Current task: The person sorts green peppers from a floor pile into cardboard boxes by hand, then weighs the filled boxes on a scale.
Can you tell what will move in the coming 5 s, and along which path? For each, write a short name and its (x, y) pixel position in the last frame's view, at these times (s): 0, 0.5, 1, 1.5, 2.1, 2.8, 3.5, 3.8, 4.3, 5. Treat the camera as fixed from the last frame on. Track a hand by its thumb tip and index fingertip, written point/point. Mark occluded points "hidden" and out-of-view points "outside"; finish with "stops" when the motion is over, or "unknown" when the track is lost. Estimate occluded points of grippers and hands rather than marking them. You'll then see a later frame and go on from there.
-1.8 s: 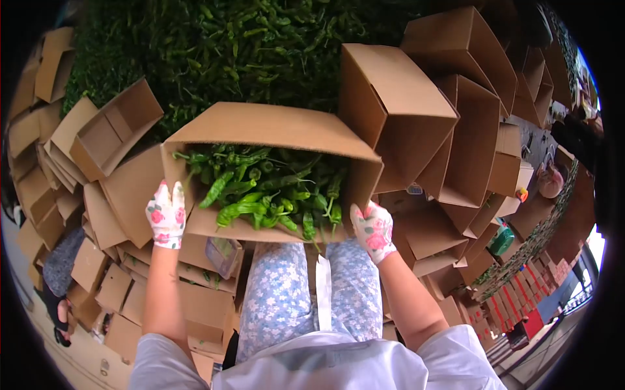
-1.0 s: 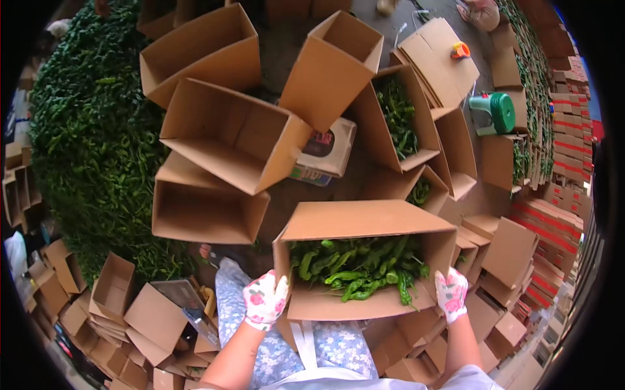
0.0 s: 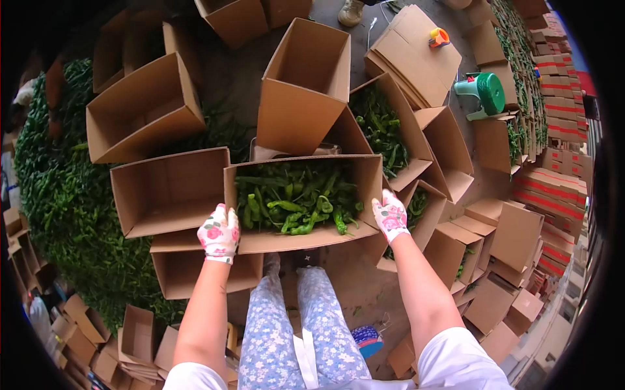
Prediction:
cardboard box filled with green peppers: (303, 202) (299, 207) (273, 200) stops
empty cardboard box: (305, 86) (327, 77) (448, 134) (465, 232) (482, 280) (506, 305) (507, 278) stops
open cardboard box: (171, 192) (171, 192) (171, 196) (160, 193) (397, 74) (478, 214) (459, 236) stops
empty cardboard box: (200, 265) (200, 265) (200, 265) (200, 265) (200, 265) (200, 265) (200, 265) (200, 265) (180, 292) (242, 341)
left hand: (231, 211)/(224, 210) (231, 214)/(228, 210) (228, 189)/(217, 184) (208, 173)/(202, 176) (389, 336)/(379, 309) (475, 276)/(475, 272) (321, 291)/(322, 267) (193, 270)/(179, 247) (146, 310)/(144, 307) (256, 374)/(256, 374)
right hand: (372, 199)/(380, 192) (339, 130)/(338, 125) (447, 151)/(455, 148) (456, 284)/(462, 282) (451, 328)/(450, 323) (467, 330)/(467, 330) (424, 318)/(428, 312) (354, 282)/(357, 262) (310, 258)/(301, 242) (260, 304)/(255, 299)

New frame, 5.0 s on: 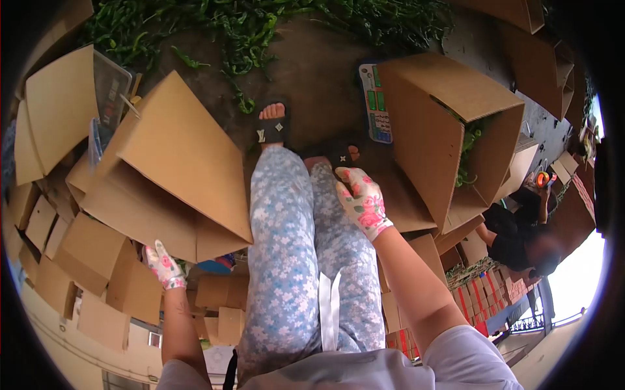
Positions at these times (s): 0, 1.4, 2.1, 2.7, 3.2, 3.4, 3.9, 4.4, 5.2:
cardboard box filled with green peppers: (451, 141) (451, 141) (451, 141) (452, 142) (432, 153) (425, 167) (331, 243) (307, 263) hidden
empty cardboard box: (168, 171) (209, 190) stops
bunch of green peppers: hidden (286, 35) (504, 172) (480, 164) hidden hidden hidden hidden hidden
left hand: (156, 241)/(151, 237) (260, 41)/(272, 44) (489, 182)/(484, 181) (521, 119)/(511, 80) (495, 109)/(486, 89) (537, 123)/(535, 104) (388, 253)/(388, 248) (349, 274)/(349, 270) (386, 161)/(394, 142)
right hand: (340, 184)/(340, 172) (284, 51)/(281, 55) (487, 210)/(505, 194) (479, 213)/(472, 208) (444, 234)/(437, 246) (430, 264)/(417, 270) (320, 285)/(311, 287) (284, 287)/(279, 285) (448, 305)/(461, 308)

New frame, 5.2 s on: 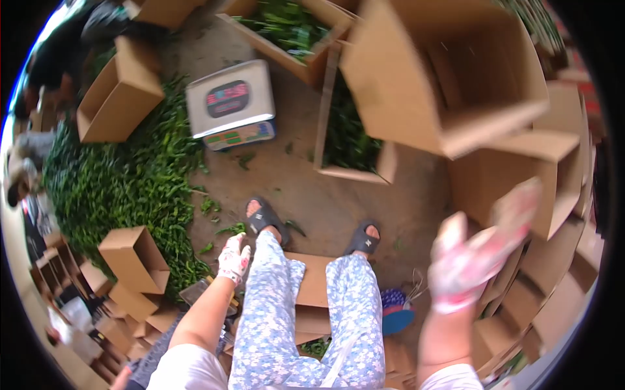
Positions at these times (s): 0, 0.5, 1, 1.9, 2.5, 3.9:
open cardboard box: (441, 73) (82, 173) (125, 130) (170, 104) stops
bunch of green peppers: hidden hidden hidden (174, 182) (167, 184) (118, 86)
left hand: (248, 249)/(243, 236) (180, 292)/(181, 284) (154, 273)/(156, 267) (149, 208)/(161, 222) (140, 198)/(149, 204) (97, 129)/(108, 109)
right hand: (460, 213)/(488, 179) (51, 201)/(44, 189) (106, 145)/(103, 147) (162, 149)/(181, 137) (157, 159)/(170, 157) (82, 138)/(84, 78)

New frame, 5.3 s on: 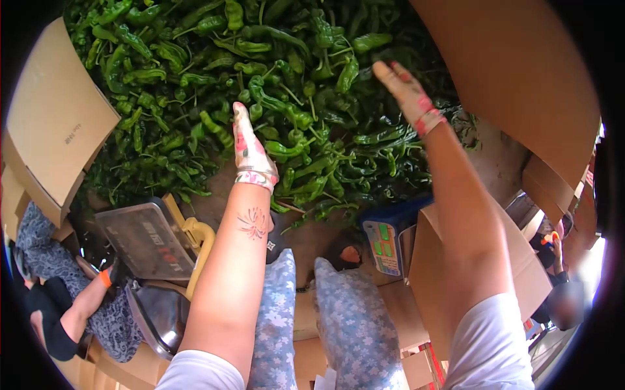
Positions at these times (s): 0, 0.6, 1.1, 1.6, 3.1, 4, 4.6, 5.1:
open cardboard box: (483, 273) (483, 273) (483, 273) (483, 273) (471, 272) (464, 264) stops
bunch of green peppers: (308, 112) (306, 153) (498, 384) (496, 303) hidden hidden hidden hidden
bunch of green peppers: hidden hidden hidden hidden hidden (328, 195) (354, 214) outside
left hand: (231, 103)/(246, 106) (243, 137)/(262, 130) unknown
right hand: (377, 67)/(391, 64) (358, 156)/(354, 117) unknown

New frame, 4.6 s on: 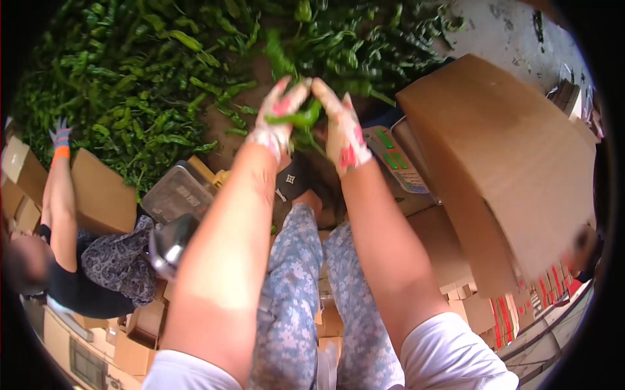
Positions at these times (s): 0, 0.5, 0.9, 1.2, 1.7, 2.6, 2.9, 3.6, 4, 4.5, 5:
bunch of green peppers: (303, 117) hidden (547, 275) (546, 282) hidden hidden hidden hidden hidden hidden hidden
bunch of green peppers: hidden hidden hidden hidden hidden (127, 17) (107, 11) (27, 103) hidden (544, 309) hidden

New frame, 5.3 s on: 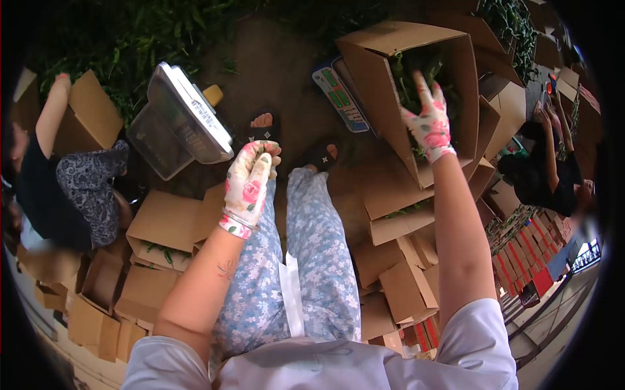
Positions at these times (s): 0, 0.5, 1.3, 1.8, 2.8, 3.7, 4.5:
dark green pepper: hidden hidden hidden (238, 134) (224, 117) (206, 166) hidden
small handful of green peppers: hidden hidden hidden (270, 172) (298, 144) (262, 170) hidden
right hand: (407, 110)/(425, 76) (444, 153)/(462, 139) (341, 147)/(344, 139) (268, 178)/(275, 174) (300, 141)/(295, 136) (256, 173)/(259, 172) (444, 150)/(459, 132)

